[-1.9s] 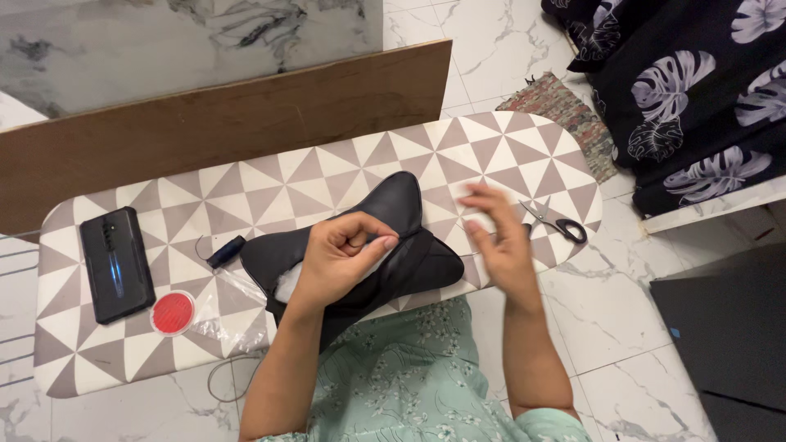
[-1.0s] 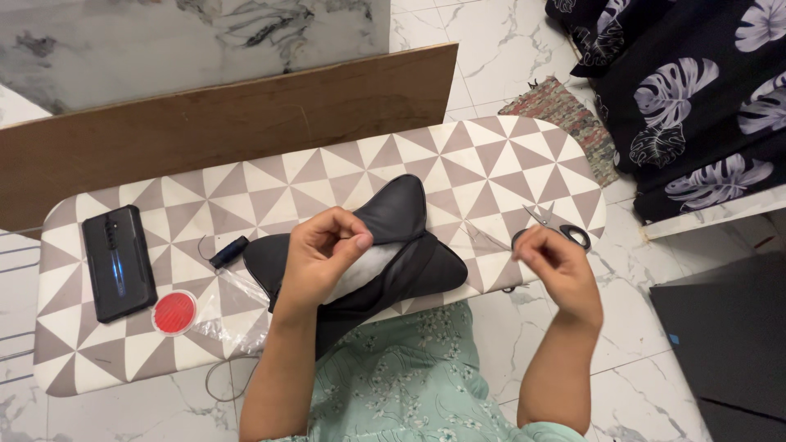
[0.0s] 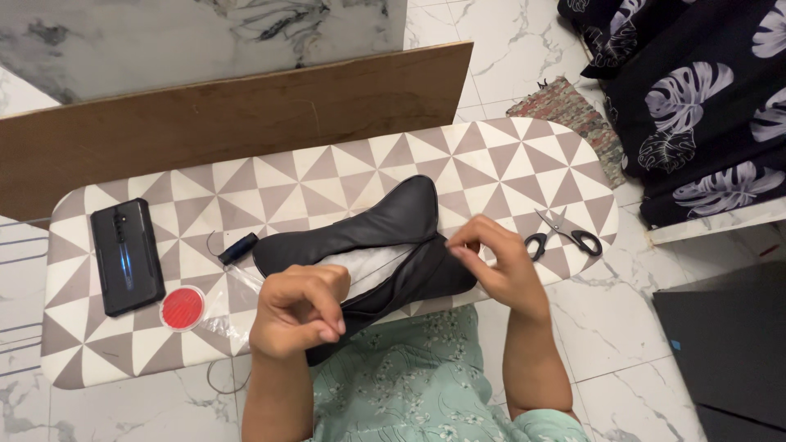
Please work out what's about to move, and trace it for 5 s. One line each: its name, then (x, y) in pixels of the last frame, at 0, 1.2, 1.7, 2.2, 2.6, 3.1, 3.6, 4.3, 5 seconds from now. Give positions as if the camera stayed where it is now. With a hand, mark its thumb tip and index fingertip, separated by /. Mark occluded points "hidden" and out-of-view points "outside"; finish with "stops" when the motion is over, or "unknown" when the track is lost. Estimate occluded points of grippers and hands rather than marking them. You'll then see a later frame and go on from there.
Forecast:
sewing needle with dark thread: (424, 244) (415, 244) (421, 240) (409, 248) (357, 212) (359, 204) (359, 202) (359, 200) (365, 205)
left hand: (335, 337)/(331, 328) (330, 324)/(326, 315) (323, 318)/(322, 312) (300, 235)/(307, 240) (302, 206)/(311, 195) (292, 193)/(306, 179) (291, 192)/(304, 178) (290, 192)/(306, 179) (307, 190)/(322, 172)
right hand: (455, 251)/(455, 246) (429, 245)/(429, 243) (438, 243)/(439, 236) (449, 254)/(455, 254) (458, 223)/(457, 215) (425, 245)/(425, 240) stops

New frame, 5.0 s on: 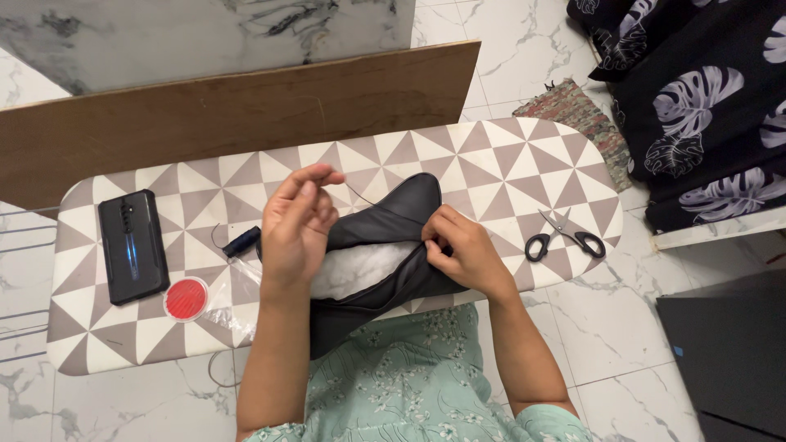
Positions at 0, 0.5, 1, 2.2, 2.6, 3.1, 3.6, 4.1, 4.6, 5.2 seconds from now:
sewing needle with dark thread: (368, 201) (430, 232) (427, 234) (425, 233) (425, 233) (425, 233) (424, 233) (426, 230) (431, 235) (502, 229)
left hand: (310, 185)/(325, 167) (373, 200)/(354, 165) (425, 242)/(416, 233) (424, 237)/(416, 234) (425, 236)/(416, 234) (422, 236)/(415, 234) (424, 236)/(414, 236) (423, 239)/(415, 238) (420, 241)/(412, 239) (468, 255)/(465, 246)
right hand: (432, 244)/(431, 239) (431, 237)/(435, 235) (430, 236)/(434, 236) (428, 237)/(430, 236) (426, 237)/(429, 236) (428, 237)/(429, 236) (427, 239)/(429, 235) (429, 233)/(431, 231) (442, 232)/(445, 216) (552, 231)/(552, 215)

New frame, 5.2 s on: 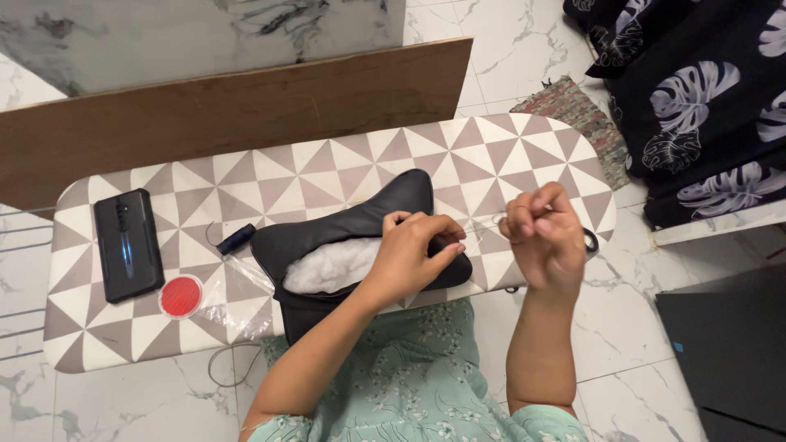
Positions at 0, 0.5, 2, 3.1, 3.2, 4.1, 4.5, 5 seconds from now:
sewing needle with dark thread: (494, 223) (524, 216) (500, 194) (505, 184) (505, 184) (536, 217) (483, 214) (458, 205)
left hand: (460, 250)/(457, 242) (451, 219)/(451, 223) (315, 148)/(321, 160) (349, 136)/(349, 123) (351, 127)/(350, 115) (391, 251)/(383, 231) (376, 255)/(376, 233) (368, 237)/(370, 218)
right hand: (542, 224)/(542, 209) (635, 223)/(630, 219) (657, 222)/(654, 199) (674, 239)/(680, 223) (675, 238)/(680, 223) (609, 214)/(627, 211) (517, 224)/(528, 217) (397, 267)/(396, 262)

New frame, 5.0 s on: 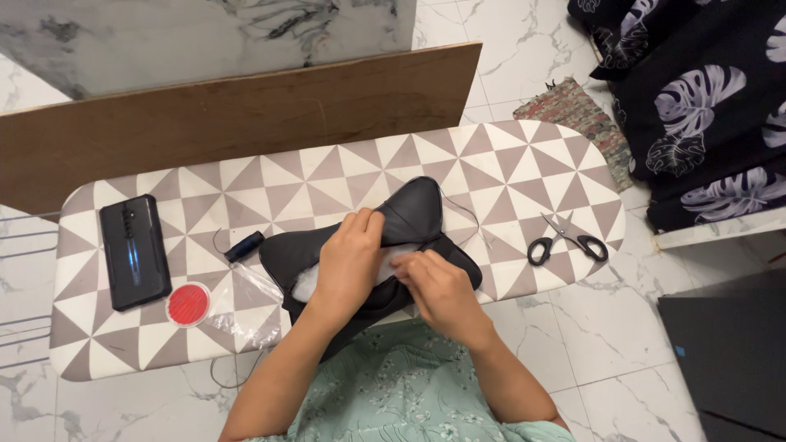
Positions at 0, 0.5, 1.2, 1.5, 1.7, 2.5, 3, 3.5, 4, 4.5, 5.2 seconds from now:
sewing needle with dark thread: (467, 216) (461, 216) (457, 223) (457, 221) (458, 225) (458, 227) (439, 254) (430, 255) stops
left hand: (375, 246)/(378, 227) (372, 243)/(371, 235) (385, 269)/(382, 264) (401, 273)/(383, 250) (407, 282)/(395, 248) (405, 260)/(403, 257) (405, 261)/(402, 261) (407, 262)/(402, 264) stops
right hand: (404, 278)/(403, 272) (398, 264)/(397, 260) (402, 252)/(404, 253) (414, 252)/(414, 249) (458, 249)/(457, 242) (467, 244)/(468, 241) (450, 262)/(446, 252) (440, 266)/(437, 256) (435, 263)/(434, 258) stops

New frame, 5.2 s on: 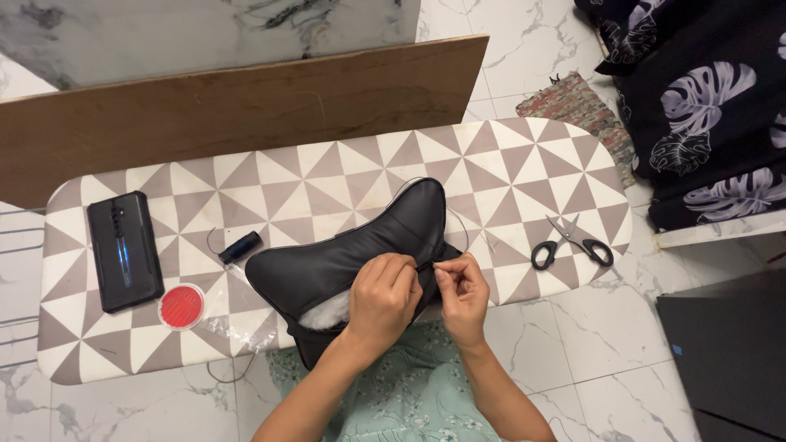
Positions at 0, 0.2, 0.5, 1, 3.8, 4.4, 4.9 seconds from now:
sewing needle with dark thread: (434, 264) (431, 262) (429, 261) (438, 265) (418, 261) (432, 263) (431, 263)
left hand: (413, 277)/(410, 273) (413, 277)/(409, 275) (413, 278)/(409, 274) (411, 275)/(408, 272) (397, 277)/(393, 279) (412, 279)/(407, 279) (412, 278)/(408, 278)

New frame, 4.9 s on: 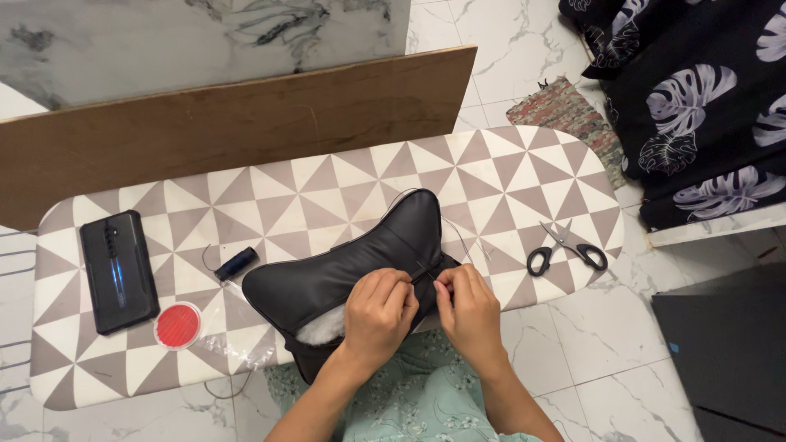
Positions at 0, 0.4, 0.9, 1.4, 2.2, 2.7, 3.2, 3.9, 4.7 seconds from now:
sewing needle with dark thread: (427, 273) (424, 270) (417, 263) (423, 261) (417, 254) (422, 261) (415, 258) (426, 238) (577, 291)
right hand: (437, 283)/(445, 283) (431, 278)/(438, 275) (417, 265)/(425, 262) (431, 251)/(429, 257) (416, 255)/(425, 253) (425, 266)/(430, 263) (417, 260)/(427, 257) (425, 238)/(430, 238) outside

